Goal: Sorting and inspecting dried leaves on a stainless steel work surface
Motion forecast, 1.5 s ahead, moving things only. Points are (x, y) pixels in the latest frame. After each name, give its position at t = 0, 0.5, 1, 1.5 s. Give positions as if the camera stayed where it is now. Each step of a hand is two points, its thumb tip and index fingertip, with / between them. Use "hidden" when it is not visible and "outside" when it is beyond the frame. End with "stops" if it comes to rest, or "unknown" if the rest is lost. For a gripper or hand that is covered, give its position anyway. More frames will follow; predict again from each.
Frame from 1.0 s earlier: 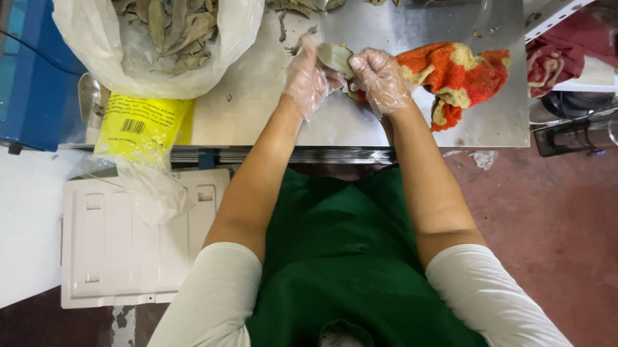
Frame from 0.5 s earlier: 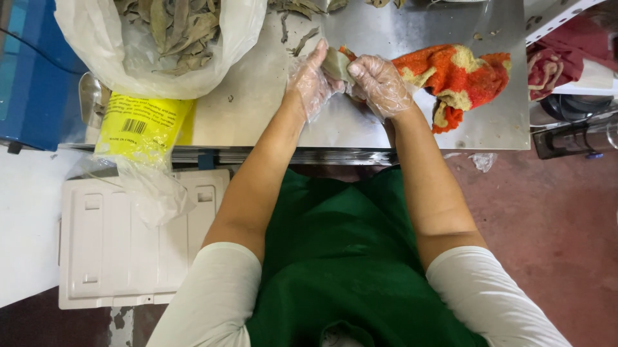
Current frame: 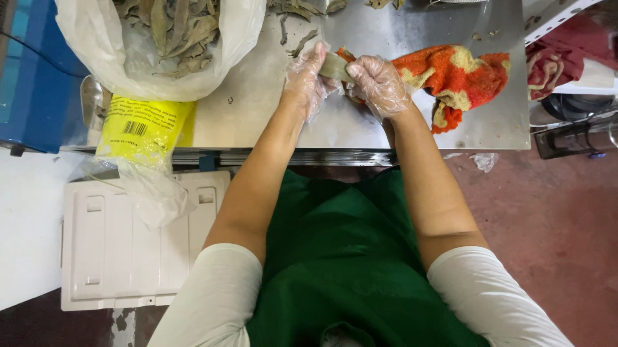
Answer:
gray-green dried leaf: (334, 67) (337, 70) (340, 74) (330, 80)
left hand: (321, 45)/(332, 52) (329, 52)/(335, 48) (331, 76)/(326, 76) (305, 78)/(311, 87)
right hand: (350, 69)/(357, 83) (345, 72)/(345, 61) (365, 66)/(353, 50) (355, 76)/(349, 68)

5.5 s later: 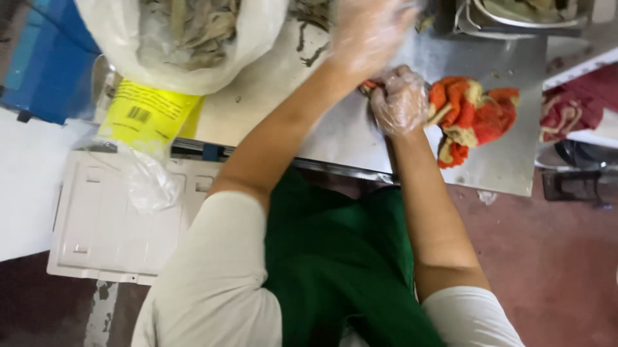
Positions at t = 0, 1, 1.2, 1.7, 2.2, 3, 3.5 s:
small bunch of brownish dried leaves: hidden hidden hidden (253, 12) (367, 60) (366, 62) (357, 71)
left hand: (385, 10)/outside (210, 25)/(202, 8) (216, 5)/(208, 2) (270, 50)/(264, 29) (355, 59)/(354, 58) (365, 76)/(347, 76) (333, 50)/(325, 48)
right hand: (380, 90)/(372, 81) (381, 89)/(373, 71) (381, 92)/(373, 74) (368, 84)/(372, 56) (369, 57)/(368, 49) (385, 56)/(380, 51) (372, 66)/(381, 65)

